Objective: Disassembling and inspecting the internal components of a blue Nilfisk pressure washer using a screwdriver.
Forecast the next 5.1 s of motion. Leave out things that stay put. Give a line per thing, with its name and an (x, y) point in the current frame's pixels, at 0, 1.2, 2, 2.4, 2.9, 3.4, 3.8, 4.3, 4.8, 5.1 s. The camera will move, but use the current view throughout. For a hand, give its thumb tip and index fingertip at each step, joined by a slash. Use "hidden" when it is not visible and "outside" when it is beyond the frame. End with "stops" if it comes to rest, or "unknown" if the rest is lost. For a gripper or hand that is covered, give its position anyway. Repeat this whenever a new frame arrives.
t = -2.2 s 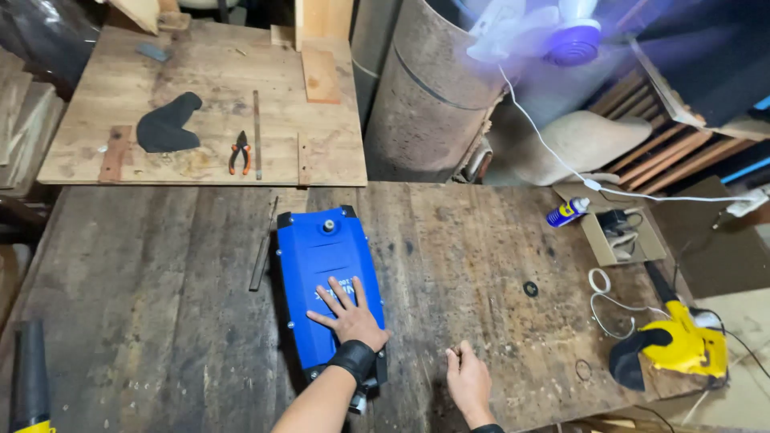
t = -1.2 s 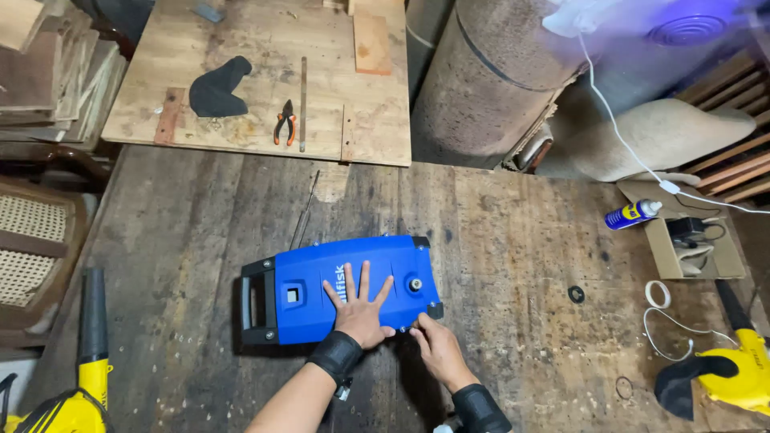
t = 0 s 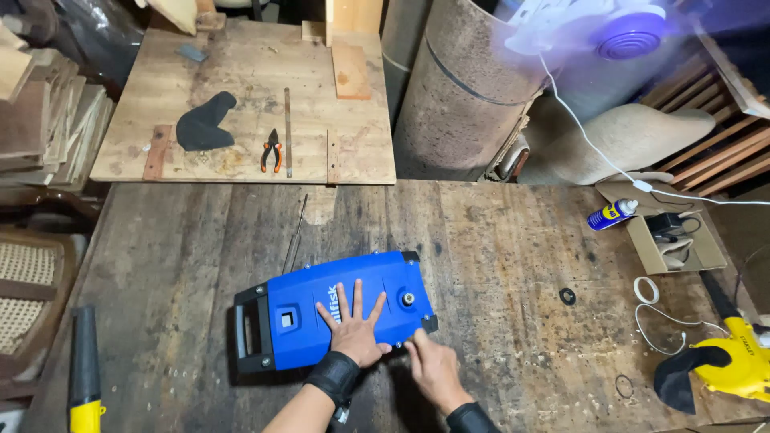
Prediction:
small metal hex key: hidden (429, 318) hidden hidden hidden hidden hidden (429, 339) (430, 339) hidden
left hand: (391, 350)/(383, 292) (391, 350)/(383, 293) (389, 351)/(379, 294) (388, 353)/(380, 295) (390, 352)/(382, 295) (389, 355)/(383, 299) (404, 373)/(391, 304) (394, 374)/(400, 304) stops
right hand: (407, 342)/(416, 342) (433, 316)/(442, 315) (430, 324)/(426, 318) (424, 319)/(428, 317) (424, 318)/(430, 318) (435, 321)/(438, 315) (418, 381)/(423, 382) (431, 336)/(436, 335) (440, 343)/(438, 339) (427, 341)/(433, 343)

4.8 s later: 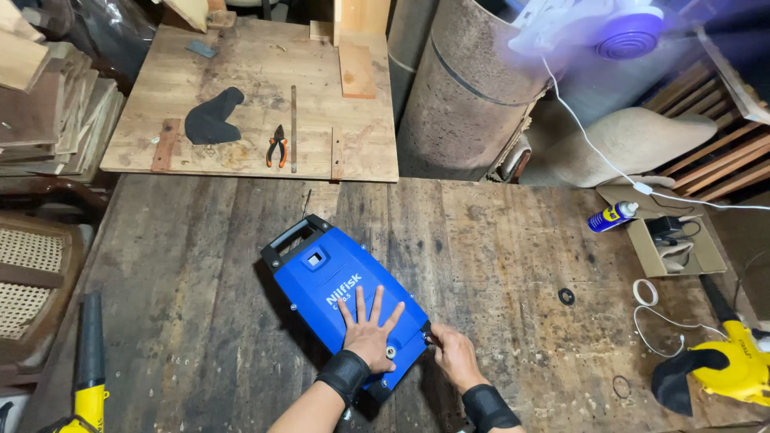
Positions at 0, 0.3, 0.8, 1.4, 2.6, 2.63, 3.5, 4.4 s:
blue Nilfisk pressure washer: (345, 300) (345, 300) (344, 305) (351, 312) (353, 310) (354, 309) (353, 306) (342, 318)
left hand: (392, 371)/(402, 302) (393, 370)/(403, 300) (402, 358)/(398, 301) (398, 378)/(399, 308) (402, 378)/(403, 313) (402, 378)/(404, 313) (404, 377)/(403, 311) (373, 396)/(392, 315)
right hand: (440, 341)/(437, 337) (427, 339)/(433, 341) (442, 321)/(443, 316) (413, 353)/(418, 351) (410, 350)/(411, 358) (411, 350)/(414, 356) (407, 350)/(411, 358) (398, 358)/(401, 361)

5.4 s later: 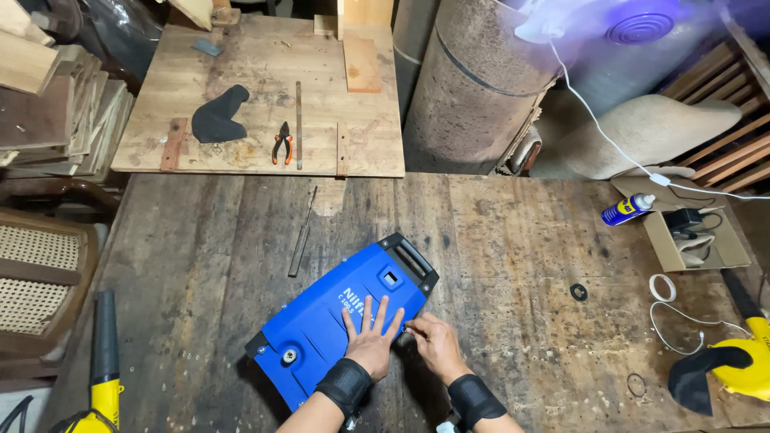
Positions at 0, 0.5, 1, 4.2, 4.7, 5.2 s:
blue Nilfisk pressure washer: (345, 324) (344, 324) (344, 321) hidden (456, 308) (448, 301)
left hand: (375, 360)/(399, 309) (376, 363)/(400, 307) (384, 372)/(401, 308) unknown
right hand: (411, 330)/(408, 323) (413, 336)/(409, 330) (408, 333)/(412, 330) (462, 356)/(468, 348) (484, 345)/(489, 346) (494, 339)/(489, 334)

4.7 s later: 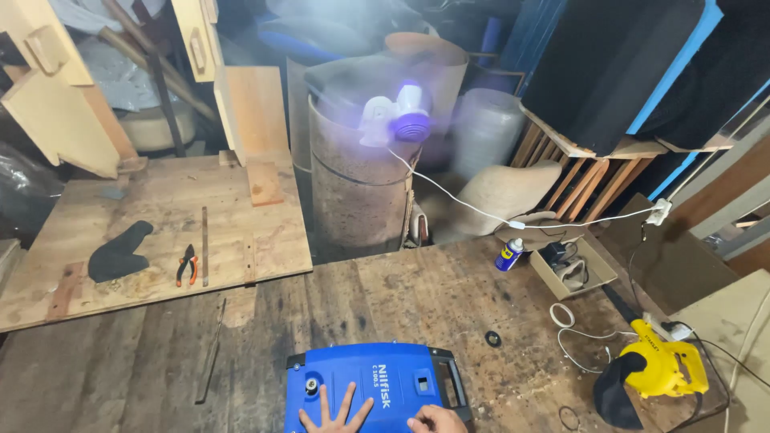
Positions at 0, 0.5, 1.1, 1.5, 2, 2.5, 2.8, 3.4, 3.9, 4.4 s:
left hand: outside/(372, 401) (374, 421)/(370, 395) outside/(376, 395) stops
right hand: (413, 422)/(420, 421) (428, 413)/(421, 408) (435, 403)/(433, 397) (432, 415)/(430, 411) (429, 415)/(419, 415) (439, 402)/(423, 415) (438, 405)/(430, 424) (438, 419)/(432, 411) stops

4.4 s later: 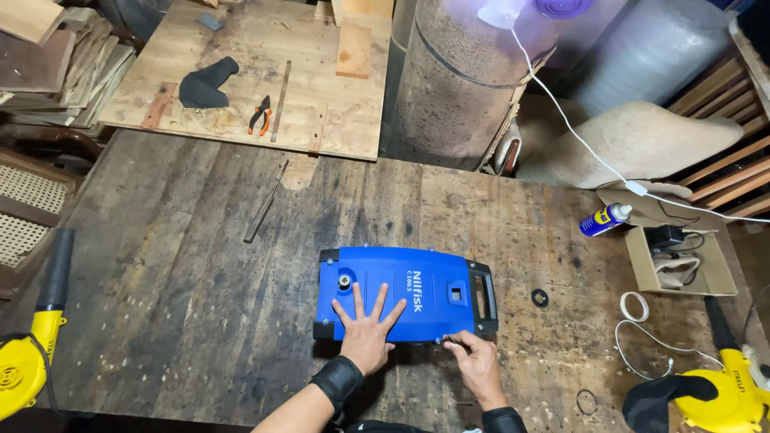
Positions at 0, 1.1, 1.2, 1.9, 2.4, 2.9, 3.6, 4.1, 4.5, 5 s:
right hand: (449, 342)/(450, 338) (441, 340)/(440, 337) (437, 341)/(439, 339) (440, 333)/(452, 350) (448, 327)/(442, 340) (445, 342)/(437, 337) (455, 352)/(455, 352) (455, 354)/(454, 353) (453, 354)/(452, 357) (453, 351)/(454, 348)

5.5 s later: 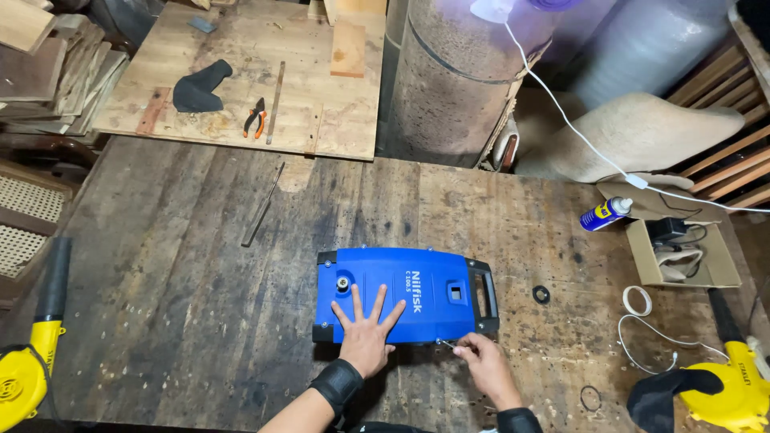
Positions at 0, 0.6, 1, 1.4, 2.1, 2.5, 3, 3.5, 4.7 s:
small metal hex key: (448, 344) (447, 340) (448, 338) (446, 333) hidden hidden hidden (435, 357) (417, 371)
right hand: (457, 349)/(461, 344) (458, 341)/(467, 322) (455, 330)/(467, 314) (450, 323)/(468, 308) (433, 316)/(443, 313) (423, 322)/(429, 321) (406, 355)/(421, 341) (429, 372)/(442, 342) (450, 330)/(460, 335)

